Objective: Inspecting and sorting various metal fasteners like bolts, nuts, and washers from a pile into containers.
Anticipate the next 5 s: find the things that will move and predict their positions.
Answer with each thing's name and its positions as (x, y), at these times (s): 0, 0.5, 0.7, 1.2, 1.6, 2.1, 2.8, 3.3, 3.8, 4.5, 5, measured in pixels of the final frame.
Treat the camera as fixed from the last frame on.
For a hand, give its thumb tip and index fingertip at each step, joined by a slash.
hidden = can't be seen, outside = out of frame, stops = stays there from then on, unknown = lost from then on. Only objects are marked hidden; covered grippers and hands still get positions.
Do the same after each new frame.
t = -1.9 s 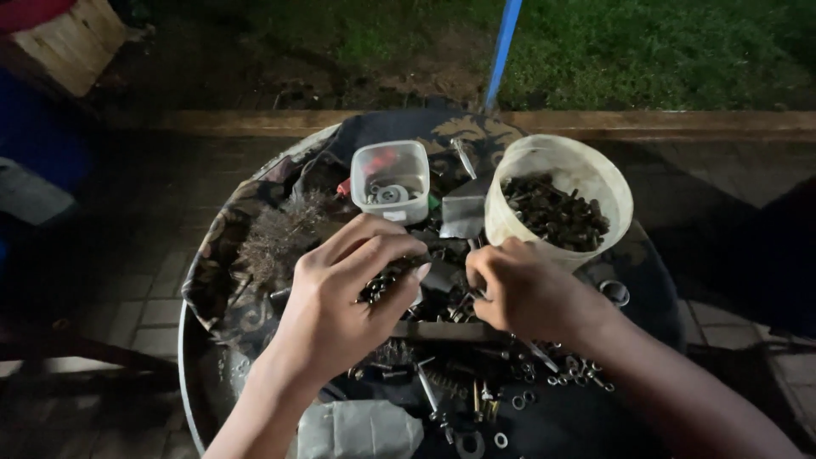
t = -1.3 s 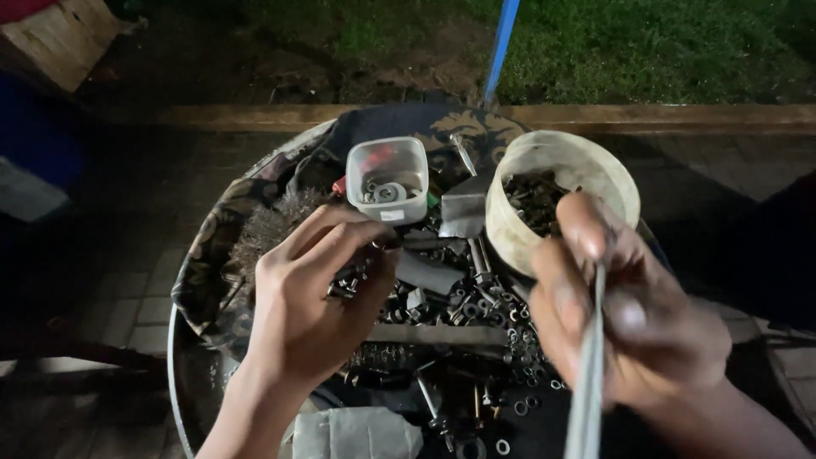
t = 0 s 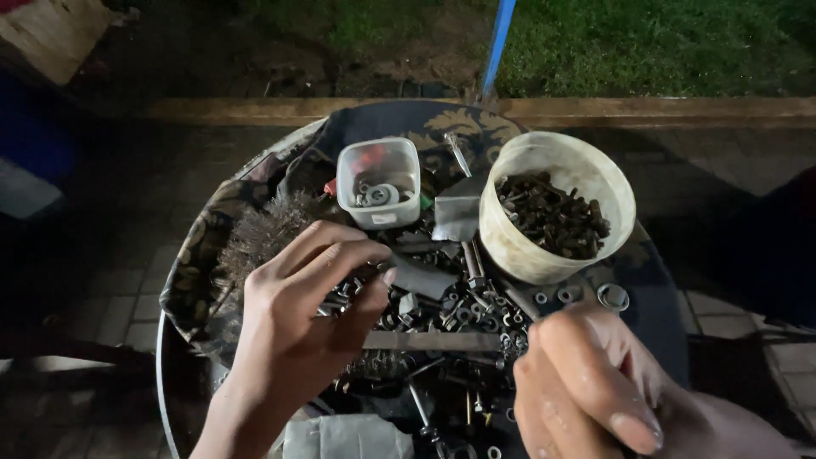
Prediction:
handful of small nuts and bolts: (347, 291) (366, 304) (369, 307) (379, 310) (385, 300) (387, 299) (376, 307) (391, 331) (376, 355) (384, 367) (380, 369)
thin silver metal rod: hidden outside outside hidden hidden hidden (474, 319) hidden hidden hidden hidden
short bolt with washer: hidden hidden hidden hidden hidden hidden hidden (426, 317) (439, 330) (446, 332) (446, 336)
left hand: (387, 276)/(387, 256) (400, 293)/(408, 277) (398, 299)/(412, 282) (416, 304)/(421, 287) (420, 293)/(418, 273) (421, 294)/(421, 276) (415, 301)/(415, 275) (426, 328)/(432, 300) (430, 337)/(438, 318) (433, 334)/(432, 336) (438, 335)/(443, 315)
right hand: (659, 453)/(625, 424) (648, 448)/(615, 423) outside/(620, 448) unknown

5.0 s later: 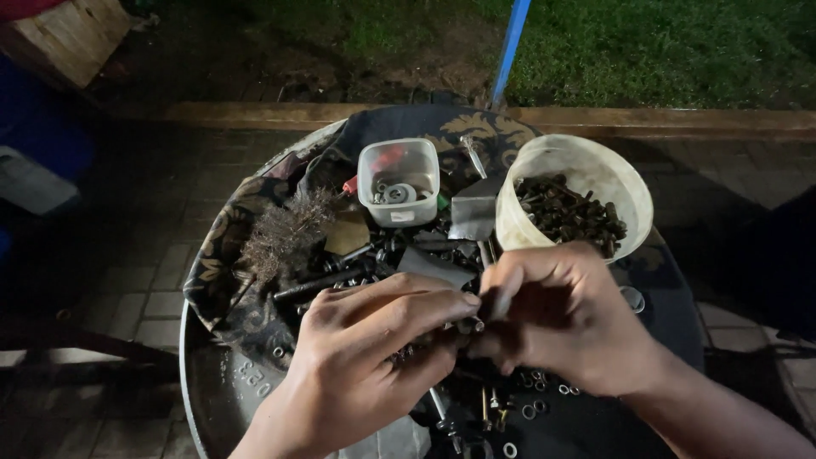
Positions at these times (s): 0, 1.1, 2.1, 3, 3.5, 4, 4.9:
handful of small nuts and bolts: (405, 353) (392, 350) (390, 351) (385, 351) (395, 351) (387, 349) (400, 351)
left hand: (461, 324)/(467, 302) (453, 320)/(459, 310) (444, 325)/(453, 326) (455, 328)/(466, 293) (457, 322)/(464, 309) (450, 316)/(455, 307) (449, 318)/(456, 315)
right hand: (475, 340)/(501, 335) (493, 321)/(498, 318) (492, 325)/(503, 316) (503, 311)/(499, 301) (488, 319)/(486, 311) (477, 326)/(478, 315) (474, 328)/(477, 312)

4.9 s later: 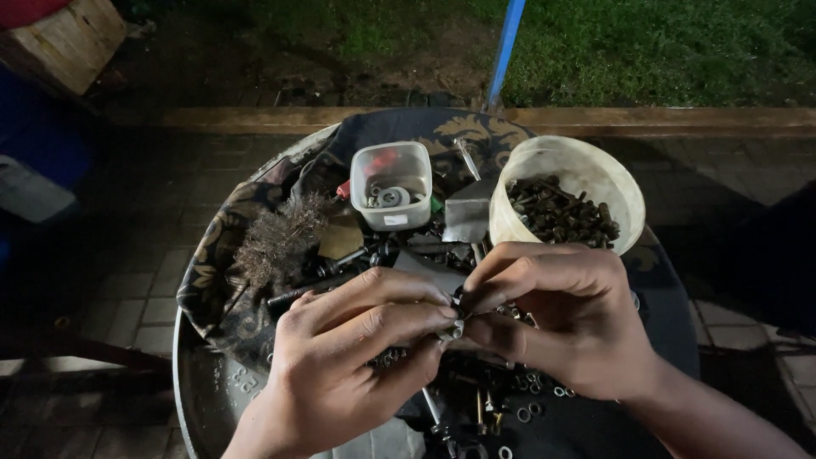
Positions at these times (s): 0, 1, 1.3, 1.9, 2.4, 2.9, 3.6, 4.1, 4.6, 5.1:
short bolt with washer: (454, 323) (465, 332) (463, 325) (462, 324) (458, 319) (459, 323) (461, 317) (471, 313) stops
left hand: (439, 323)/(445, 321) (451, 333)/(451, 328) (450, 334)/(452, 331) (451, 332)/(448, 337) (448, 330)/(444, 337) (450, 326)/(445, 335) (447, 324)/(449, 296) (445, 322)/(457, 305) stops
right hand: (465, 332)/(467, 317) (475, 332)/(479, 327) (481, 328)/(485, 323) (481, 329)/(499, 324) (479, 329)/(497, 325) (475, 327)/(487, 318) (479, 318)/(484, 324) (492, 311)/(491, 307) (492, 312)/(495, 320) (493, 305)/(502, 316)

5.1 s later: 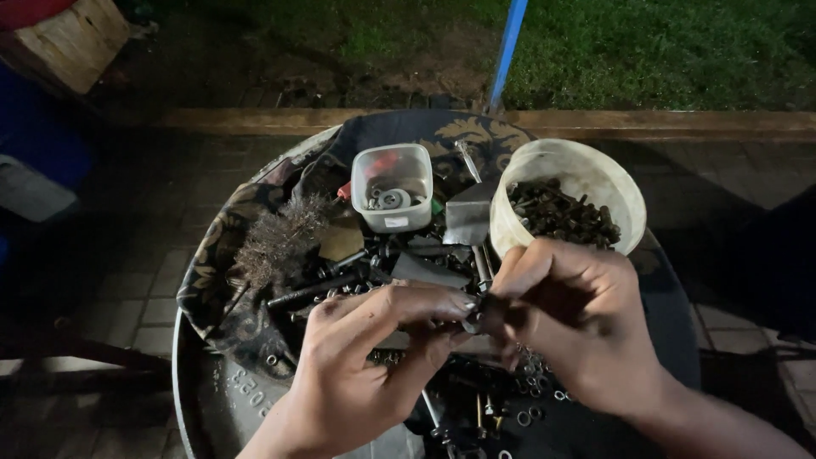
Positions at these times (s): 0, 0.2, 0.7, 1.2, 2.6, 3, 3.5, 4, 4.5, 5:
short bolt with washer: (473, 316) (473, 316) (476, 313) (472, 319) (470, 322) (473, 307) (479, 306) (473, 298) (468, 306) (468, 310)
left hand: (454, 327)/(456, 309) (455, 327)/(456, 306) (453, 324)/(454, 314) (461, 323)/(447, 317) (458, 337)/(455, 321) (451, 328)/(453, 284) (449, 320)/(461, 279) (447, 313)/(457, 256) (448, 314)/(448, 278) (447, 307)/(454, 305)
right hand: (497, 306)/(507, 317) (500, 308)/(501, 315) (497, 312)/(512, 327) (500, 312)/(508, 321) (496, 325)/(499, 311) (492, 319)/(494, 305) (494, 316)/(499, 307) (484, 312)/(506, 322) (493, 286)/(483, 304) (469, 318)/(477, 311)

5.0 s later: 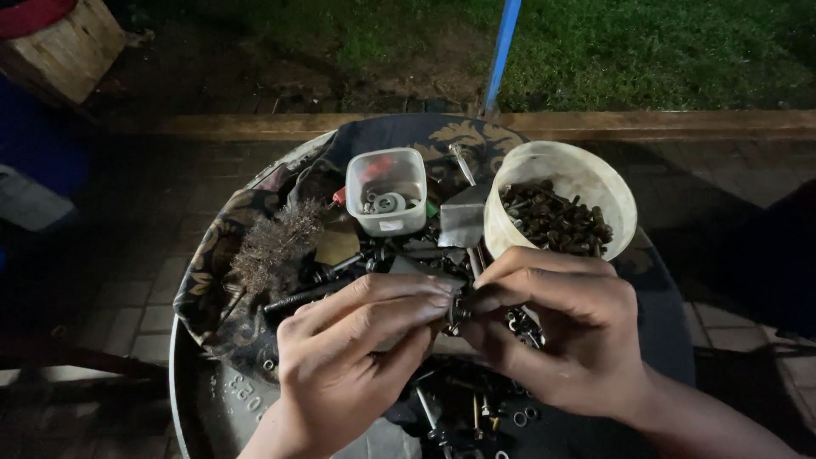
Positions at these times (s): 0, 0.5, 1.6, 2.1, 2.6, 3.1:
short bolt with washer: (458, 312) (462, 324) (454, 342) (450, 344) (455, 343) (454, 336)
left hand: (437, 309)/(443, 307) (446, 346)/(451, 318) (446, 344)/(440, 351) (445, 344)/(439, 338) (444, 343)/(445, 334) (443, 346)/(442, 325)
right hand: (459, 320)/(467, 313) (475, 351)/(468, 312) (474, 342)/(491, 347) (470, 360)/(480, 349) (467, 360)/(479, 346) (472, 340)/(486, 333)

